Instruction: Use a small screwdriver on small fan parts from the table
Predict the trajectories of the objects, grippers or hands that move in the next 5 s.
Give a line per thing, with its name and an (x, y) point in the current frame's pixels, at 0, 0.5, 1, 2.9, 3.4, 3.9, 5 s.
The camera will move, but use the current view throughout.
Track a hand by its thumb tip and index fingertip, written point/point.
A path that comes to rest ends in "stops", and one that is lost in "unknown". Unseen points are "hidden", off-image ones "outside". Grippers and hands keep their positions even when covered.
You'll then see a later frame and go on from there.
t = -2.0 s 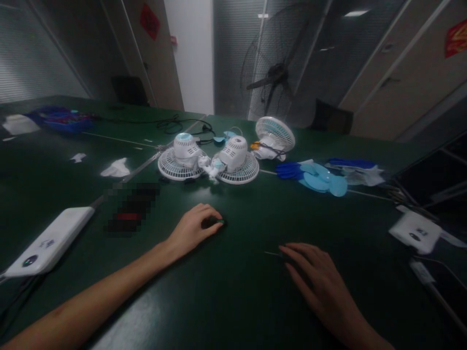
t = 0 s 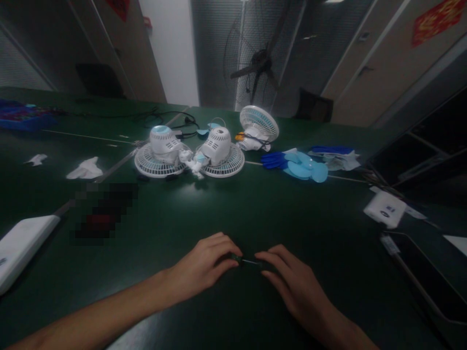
small black-handled screwdriver: (264, 265) (261, 271) (272, 255) hidden hidden outside (281, 247)
small black and green fan part: (234, 258) (236, 262) (234, 251) (184, 188) hidden hidden (202, 217)
left hand: (237, 265)/(243, 261) (242, 270)/(247, 265) (238, 266)/(248, 239) (185, 190)/(189, 187) (173, 193)/(173, 188) (175, 198)/(176, 196) (202, 226)/(206, 213)
right hand: (271, 271)/(256, 260) (267, 272)/(251, 266) (271, 262)/(263, 249) unknown

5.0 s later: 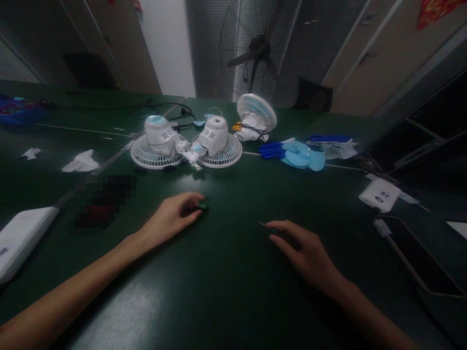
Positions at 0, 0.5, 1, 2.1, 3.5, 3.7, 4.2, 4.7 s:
small black-handled screwdriver: (277, 231) (272, 257) (264, 252) (263, 255) (266, 248) (264, 259) (265, 261) (265, 256)
small black and green fan part: (200, 205) (233, 246) (233, 245) (230, 245) (202, 204) (236, 249) stops
left hand: (201, 214)/(204, 202) (231, 252)/(241, 245) (231, 251)/(240, 244) (234, 252)/(238, 246) (202, 209)/(203, 207) (237, 255)/(241, 254) (235, 256)/(241, 247) (236, 260)/(246, 241)
right hand: (276, 240)/(267, 226) (273, 260)/(260, 252) (263, 256)/(254, 248) (262, 259)/(253, 246) (263, 252)/(255, 239) (262, 262)/(254, 255) (265, 264)/(256, 260) (262, 259)/(254, 254)

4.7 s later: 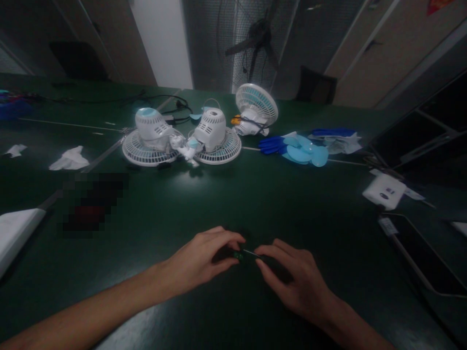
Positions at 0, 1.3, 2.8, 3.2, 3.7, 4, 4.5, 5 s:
small black and green fan part: (235, 254) hidden (233, 242) (236, 251) (236, 252) (234, 254) (166, 177) (214, 219)
left hand: (235, 264)/(245, 245) (166, 179)/(172, 177) (229, 245)/(243, 232) (234, 259)/(249, 237) (236, 262)/(249, 235) (235, 263)/(243, 255) (169, 180)/(168, 176) (213, 223)/(217, 219)

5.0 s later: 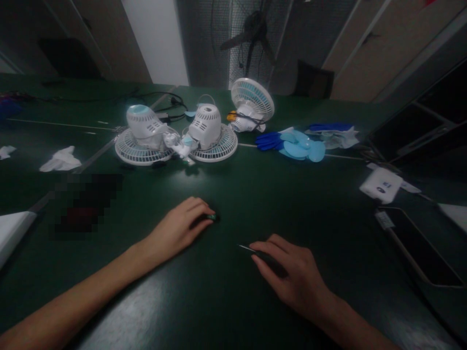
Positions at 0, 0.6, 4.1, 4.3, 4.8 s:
small black-handled screwdriver: (263, 256) (257, 260) (289, 328) (274, 252) (264, 261)
small black and green fan part: (209, 217) (231, 253) (172, 182) (211, 221) (229, 250)
left hand: (208, 221)/(213, 217) (232, 261)/(235, 255) (173, 185)/(171, 180) (212, 226)/(217, 221) (231, 258)/(237, 252)
right hand: (259, 258)/(250, 249) (256, 262)/(245, 253) (279, 320)/(263, 301) (270, 256)/(262, 250) (261, 263)/(254, 261)

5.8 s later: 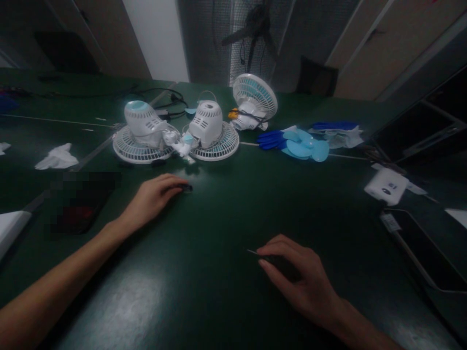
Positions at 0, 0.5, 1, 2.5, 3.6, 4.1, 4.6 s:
small black and green fan part: (185, 188) (157, 168) (214, 228) stops
small black and green fan part: hidden hidden (147, 179) (155, 170) (199, 201) (161, 164) hidden
left hand: (182, 190)/(189, 185) (157, 176)/(156, 164) (151, 183)/(146, 179) (161, 175)/(158, 165) (202, 209)/(203, 202) (164, 169)/(164, 169) (172, 178)/(169, 174)

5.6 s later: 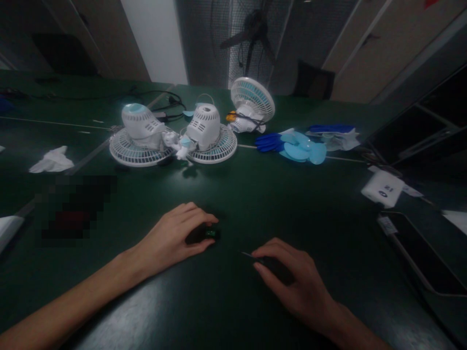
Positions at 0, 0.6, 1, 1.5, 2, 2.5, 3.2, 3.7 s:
small black-handled screwdriver: (266, 261) (261, 271) (260, 271) (262, 267) (264, 264) stops
small black and green fan part: (209, 233) (227, 259) (227, 260) (229, 260) (226, 250) (163, 182) stops
left hand: (208, 240)/(216, 225) (227, 268)/(235, 257) (228, 268)/(236, 256) (232, 276)/(242, 256) (222, 258)/(233, 249) (166, 187)/(167, 181) (155, 178)/(153, 176) (161, 181)/(158, 177)
right hand: (259, 266)/(253, 259) (257, 273)/(249, 270) (255, 273)/(247, 271) (257, 270)/(250, 267) (260, 267)/(254, 263) stops

